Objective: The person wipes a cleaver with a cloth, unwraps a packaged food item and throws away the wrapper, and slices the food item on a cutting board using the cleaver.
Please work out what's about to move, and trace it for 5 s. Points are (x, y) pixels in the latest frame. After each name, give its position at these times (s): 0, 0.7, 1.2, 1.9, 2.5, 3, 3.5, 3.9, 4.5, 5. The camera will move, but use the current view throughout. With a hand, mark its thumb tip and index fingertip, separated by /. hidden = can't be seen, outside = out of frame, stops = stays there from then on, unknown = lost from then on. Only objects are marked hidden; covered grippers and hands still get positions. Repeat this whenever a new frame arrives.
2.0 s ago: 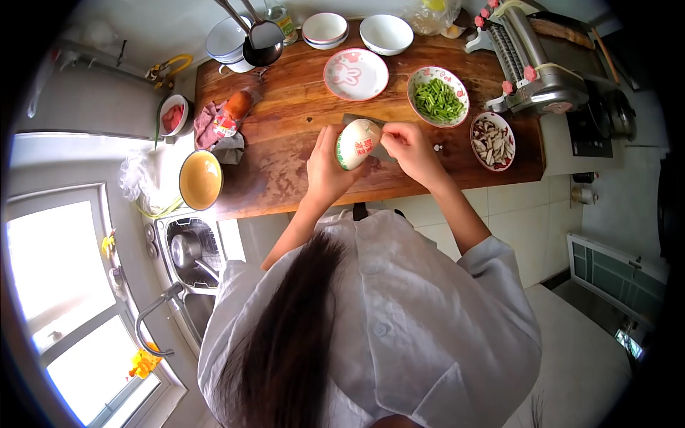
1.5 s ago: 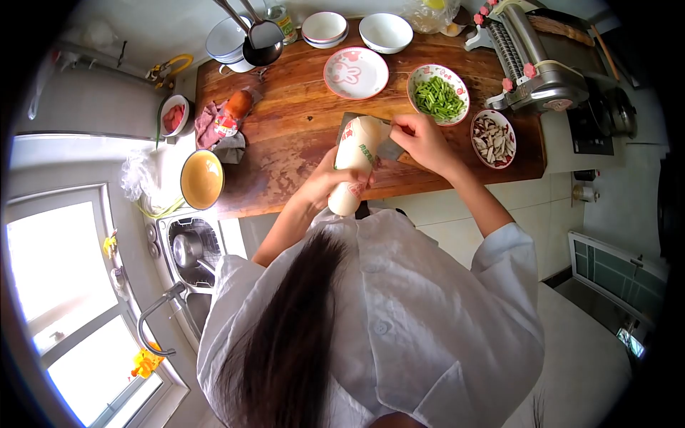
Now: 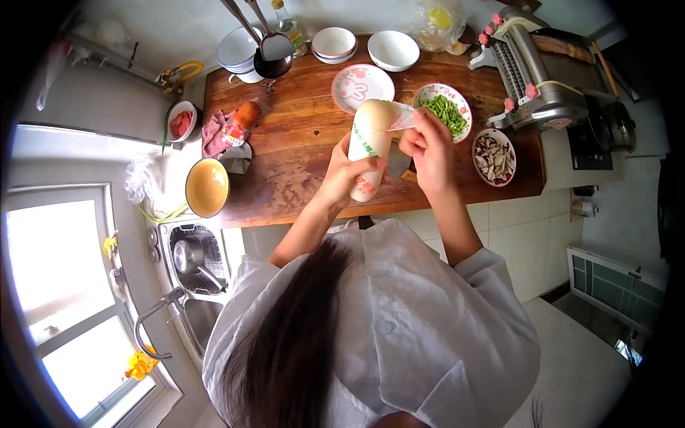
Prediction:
cream-colored cylindrical food roll: (370, 146) (378, 128) (349, 117) (355, 121) (359, 120) (332, 89) (335, 125) (312, 155) (308, 158) (301, 160)
printed plastic wrapper: (369, 154) (382, 134) (358, 131) (363, 138) (360, 136) (338, 115) (337, 144) (310, 166) (304, 170) (294, 172)
left hand: (381, 161)/(376, 138) (398, 158)/(386, 121) (346, 139)/(371, 117) (355, 138)/(366, 121) (369, 146)/(366, 116) (323, 109)/(344, 110) (325, 131)/(342, 132) (311, 167)/(308, 176) (298, 177)/(295, 180) (285, 181)/(288, 187)
right hand: (419, 109)/(418, 127) (413, 97)/(413, 120) (441, 85)/(437, 109) (412, 104)/(406, 121) (379, 93)/(383, 128) (363, 109)/(358, 139) (346, 145)/(344, 159) (314, 163)/(321, 177) (315, 175)/(320, 186) (313, 175)/(313, 179)

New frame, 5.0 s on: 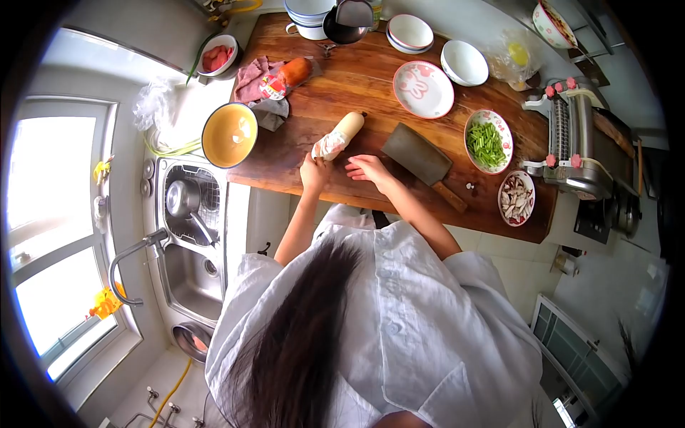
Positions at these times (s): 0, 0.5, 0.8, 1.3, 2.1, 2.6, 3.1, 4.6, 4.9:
cream-colored cylindrical food roll: (339, 136) (337, 136) (347, 138) (352, 141) (358, 127) (344, 128) (347, 128) (346, 124) (352, 139)
printed plastic wrapper: (329, 147) (339, 148) (350, 152) (357, 156) (372, 148) (358, 146) (362, 151) (475, 176) (479, 186)
left hand: (317, 152)/(317, 159) (334, 166)/(341, 174) (336, 148)/(333, 146) (346, 154)/(346, 152) (338, 123)/(356, 116) (337, 101)/(349, 103) (344, 99)/(350, 105) (353, 98)/(352, 103) (373, 126)/(359, 124)
right hand: (351, 158)/(348, 160) (337, 149)/(337, 154) (346, 159)/(348, 157) (360, 157)/(358, 158) (373, 162)/(380, 147) (375, 179)/(378, 172) (375, 173)/(377, 183) (476, 195)/(477, 197) (480, 205)/(482, 203)

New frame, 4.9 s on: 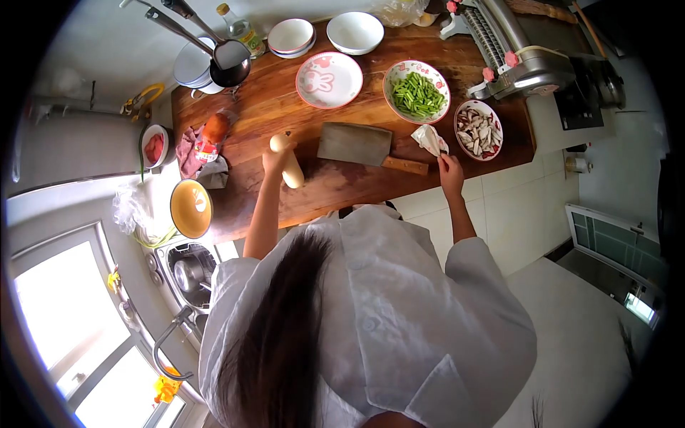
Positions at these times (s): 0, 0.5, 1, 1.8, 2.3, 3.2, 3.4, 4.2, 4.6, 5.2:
cream-colored cylindrical food roll: (287, 160) (292, 152) (304, 152) (304, 152) (304, 152) (304, 152) (304, 152) (306, 145) (296, 155) (309, 165)
printed plastic wrapper: (429, 139) (429, 139) (377, 148) (336, 239) (368, 375) hidden hidden hidden hidden hidden
cleaver with wooden handle: (362, 146) (362, 146) (362, 146) (362, 146) (362, 146) (362, 146) (356, 146) (391, 161) (364, 133) (359, 130)
left hand: (295, 141)/(286, 144) (299, 144)/(273, 137) (391, 158)/(380, 141) (348, 233)/(325, 230) (370, 371)/(369, 379) (345, 302)/(343, 299) (335, 242)/(330, 239) (321, 157)/(294, 150) (301, 168)/(286, 153) (303, 167)/(314, 156)
right hand: (439, 158)/(442, 154) (434, 156)/(438, 153) (414, 166)/(415, 162) (340, 235)/(327, 229) (364, 376)/(360, 373) (360, 255)/(357, 252) (402, 179)/(400, 170) (409, 197)/(417, 195) (360, 186)/(366, 205) (354, 173)/(367, 191)

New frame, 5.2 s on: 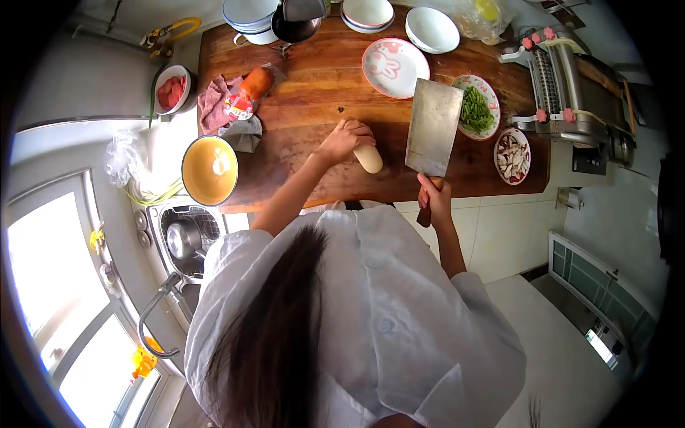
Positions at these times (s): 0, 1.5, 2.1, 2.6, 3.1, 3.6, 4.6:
cleaver with wooden handle: (432, 133) (369, 127) (360, 123) (364, 125) (359, 122) (357, 121) (361, 129)
left hand: (356, 151)/(372, 143) (349, 131)/(340, 130) (348, 131)/(339, 131) (348, 132)/(340, 131) (347, 132)/(341, 130) (346, 132)/(342, 129) (355, 135)/(343, 130)
right hand: (420, 174)/(429, 195) (400, 151)/(406, 175) (388, 141)/(399, 167) (396, 146)/(407, 171) (386, 142)/(397, 166) (382, 142)/(392, 166) (384, 151)/(394, 179)

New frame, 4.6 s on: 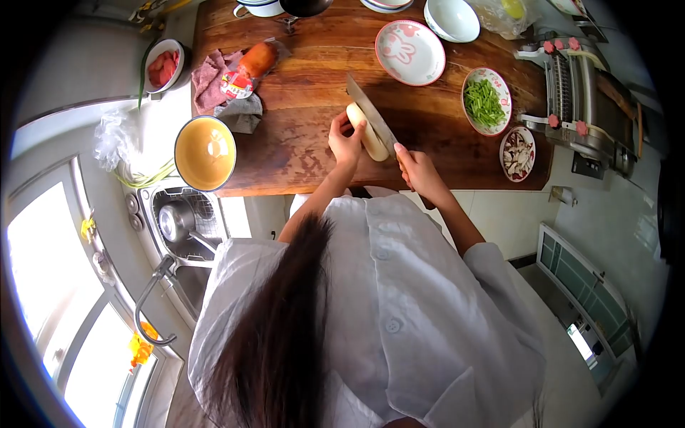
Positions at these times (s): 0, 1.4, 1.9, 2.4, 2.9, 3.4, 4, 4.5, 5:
cream-colored cylindrical food roll: (366, 132) (362, 130) (361, 133) (356, 133) (337, 139) stops
cream-colored food roll half: hidden (385, 125) (385, 125) (385, 125) (385, 125) (385, 125) (380, 131) (335, 107) (334, 109)
cleaver with wooden handle: (374, 118) (368, 126) (374, 132) (427, 137) (436, 136) (434, 134) (447, 134) (433, 125) (423, 127)
left hand: (363, 121)/(350, 114) (358, 123)/(350, 116) (358, 122)/(350, 114) (356, 124)/(347, 119) (344, 150)/(352, 127) (361, 127)/(365, 102) (366, 121)/(377, 115) (320, 122)/(337, 98) (325, 124)/(330, 100)
right hand: (397, 145)/(404, 173) (381, 158)/(382, 168) (388, 163)/(389, 175) (434, 178)/(426, 195) (444, 173)/(426, 190) (440, 170)/(424, 186) (449, 168)/(430, 181) (439, 161)/(421, 176) (430, 164)/(415, 179)

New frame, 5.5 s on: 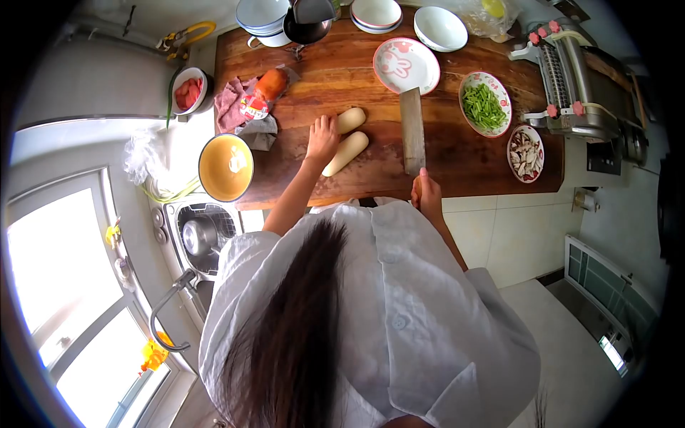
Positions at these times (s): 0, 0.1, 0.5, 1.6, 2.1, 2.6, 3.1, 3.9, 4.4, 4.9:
cream-colored cylindrical food roll: (346, 154) (346, 154) (346, 154) (371, 153) (368, 149) (371, 150) (370, 148) (381, 143) (381, 143) (375, 147)
cleaver with wooden handle: (413, 135) (413, 135) (414, 135) (420, 146) (396, 151) (386, 146) (393, 146) (388, 144) (395, 163) (405, 152)
left hand: (337, 133)/(334, 115) (336, 133)/(333, 116) (329, 137)/(327, 122) (372, 164)/(370, 139) (380, 159)/(384, 148) (377, 160)/(380, 154) (379, 158)/(384, 149) (371, 142)/(370, 136) (392, 137)/(391, 136) (379, 158)/(381, 145)
right hand: (424, 168)/(417, 189) (423, 169)/(417, 190) (424, 169)/(415, 189) (433, 183)/(425, 200) (413, 182)/(412, 200) (397, 183)/(401, 192) (402, 181)/(401, 195) (403, 181)/(411, 190) (402, 192)/(415, 196) (419, 188)/(415, 207)

